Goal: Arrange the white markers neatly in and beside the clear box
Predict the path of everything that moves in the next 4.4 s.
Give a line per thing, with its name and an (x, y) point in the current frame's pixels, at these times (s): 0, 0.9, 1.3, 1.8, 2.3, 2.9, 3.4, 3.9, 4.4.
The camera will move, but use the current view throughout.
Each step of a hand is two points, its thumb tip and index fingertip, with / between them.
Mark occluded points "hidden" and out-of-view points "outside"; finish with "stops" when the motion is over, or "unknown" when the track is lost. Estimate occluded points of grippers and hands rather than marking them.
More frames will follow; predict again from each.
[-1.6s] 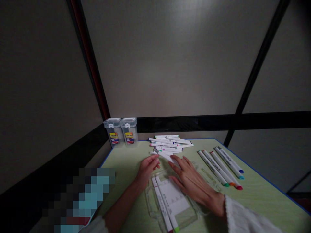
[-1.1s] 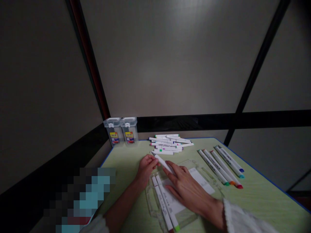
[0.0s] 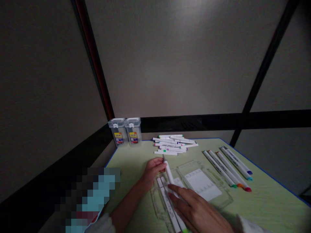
right hand: (178, 206)/(167, 197) (178, 211)/(169, 205) (183, 212)/(170, 203) (186, 208)/(170, 200) (181, 205)/(171, 202) (179, 205)/(171, 202) (181, 206)/(171, 203) (180, 206)/(172, 206) (181, 203)/(173, 201)

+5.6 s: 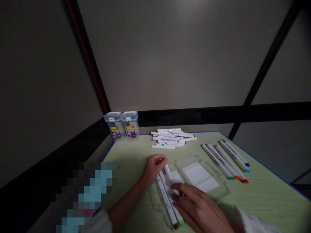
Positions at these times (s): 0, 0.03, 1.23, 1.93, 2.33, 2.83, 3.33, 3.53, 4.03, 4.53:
left hand: (167, 161)/(168, 162) (167, 161)/(168, 162) (166, 163)/(168, 165) (164, 164)/(166, 163) (163, 164)/(164, 167) (163, 165)/(163, 170) stops
right hand: (179, 202)/(175, 206) (179, 202)/(175, 206) (179, 204)/(169, 189) (179, 205)/(169, 188) (179, 207)/(168, 188) (181, 212)/(170, 193) (181, 212)/(170, 192) (181, 212)/(169, 194) (180, 210)/(169, 195) (180, 209)/(169, 195)

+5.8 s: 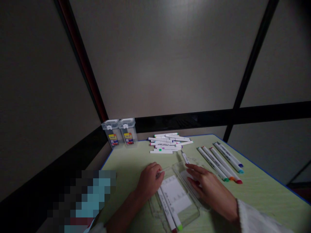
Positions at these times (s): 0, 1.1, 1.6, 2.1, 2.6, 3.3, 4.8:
white marker with pink-red cap: (189, 164) (207, 159) (205, 159) (209, 163) stops
white marker with gray cap: (161, 152) (161, 152) (161, 152) (161, 152) (161, 152) (163, 153) (169, 168)
left hand: (162, 173)/(162, 176) (161, 172)/(162, 176) (161, 172)/(162, 175) (161, 173)/(163, 174) (159, 159)/(159, 149) (155, 159)/(158, 153) (159, 171)/(166, 171)
right hand: (192, 177)/(185, 173) (206, 168)/(207, 171) (206, 168)/(205, 166) (198, 169)/(194, 171) (191, 181)/(186, 183) (189, 182)/(187, 187) (190, 173)/(182, 158)

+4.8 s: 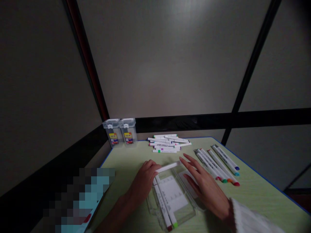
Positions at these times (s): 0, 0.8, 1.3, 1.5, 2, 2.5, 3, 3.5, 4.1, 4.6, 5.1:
white marker with gray cap: (166, 168) (170, 180) (166, 182) (165, 181) (165, 183) (164, 182) (164, 181) (164, 181) (165, 179) stops
left hand: (157, 171)/(163, 171) (163, 179)/(163, 186) (159, 183)/(161, 185) (156, 180)/(160, 181) (155, 182)/(155, 181) (155, 180)/(154, 178) (155, 181)/(153, 177) (155, 180)/(153, 177) (155, 176)/(154, 173) (155, 172)/(153, 173) (153, 169)/(152, 173)
right hand: (187, 174)/(179, 159) (183, 182)/(178, 184) (182, 186)/(172, 183) (183, 188)/(172, 183) (183, 191)/(173, 190) (182, 191)/(173, 191) (183, 191)/(172, 191) (184, 192)/(173, 191) (182, 190)/(173, 190) (182, 190)/(173, 187) (182, 188)/(172, 184)

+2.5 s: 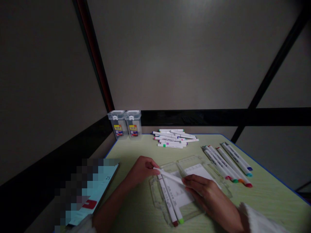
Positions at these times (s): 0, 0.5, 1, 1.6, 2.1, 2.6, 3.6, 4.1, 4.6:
white marker with gray cap: (171, 177) (171, 176) (171, 176) (171, 174) (173, 175) (172, 173) (172, 170) (171, 178) (170, 181)
left hand: (160, 173)/(159, 171) (160, 174)/(158, 170) (161, 174)/(159, 170) (160, 169)/(159, 167) (161, 166)/(158, 167) (159, 162)/(158, 166) (161, 162)/(160, 161) (162, 161)/(161, 161) (164, 168)/(164, 167)
right hand: (189, 186)/(179, 186) (190, 187)/(178, 185) (190, 188)/(179, 186) (189, 185)/(179, 185) (189, 186)/(179, 182) (189, 184)/(178, 178) (190, 184)/(178, 173) (182, 198)/(174, 191) (180, 207)/(176, 205)

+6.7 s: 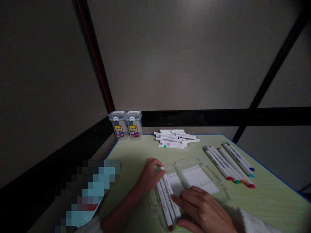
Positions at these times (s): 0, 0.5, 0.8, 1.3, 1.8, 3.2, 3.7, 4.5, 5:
left hand: (162, 172)/(162, 169) (162, 174)/(163, 171) (162, 174)/(163, 171) (164, 177)/(163, 171) (164, 179)/(162, 171) (161, 174)/(162, 170) (157, 166)/(157, 173) (154, 163)/(152, 172) (157, 170)/(154, 173)
right hand: (178, 224)/(171, 199) (177, 226)/(172, 202) outside/(172, 201) outside/(173, 202) outside/(173, 203) (185, 232)/(174, 206) (185, 230)/(174, 204) (184, 231)/(173, 205) (183, 228)/(174, 205)

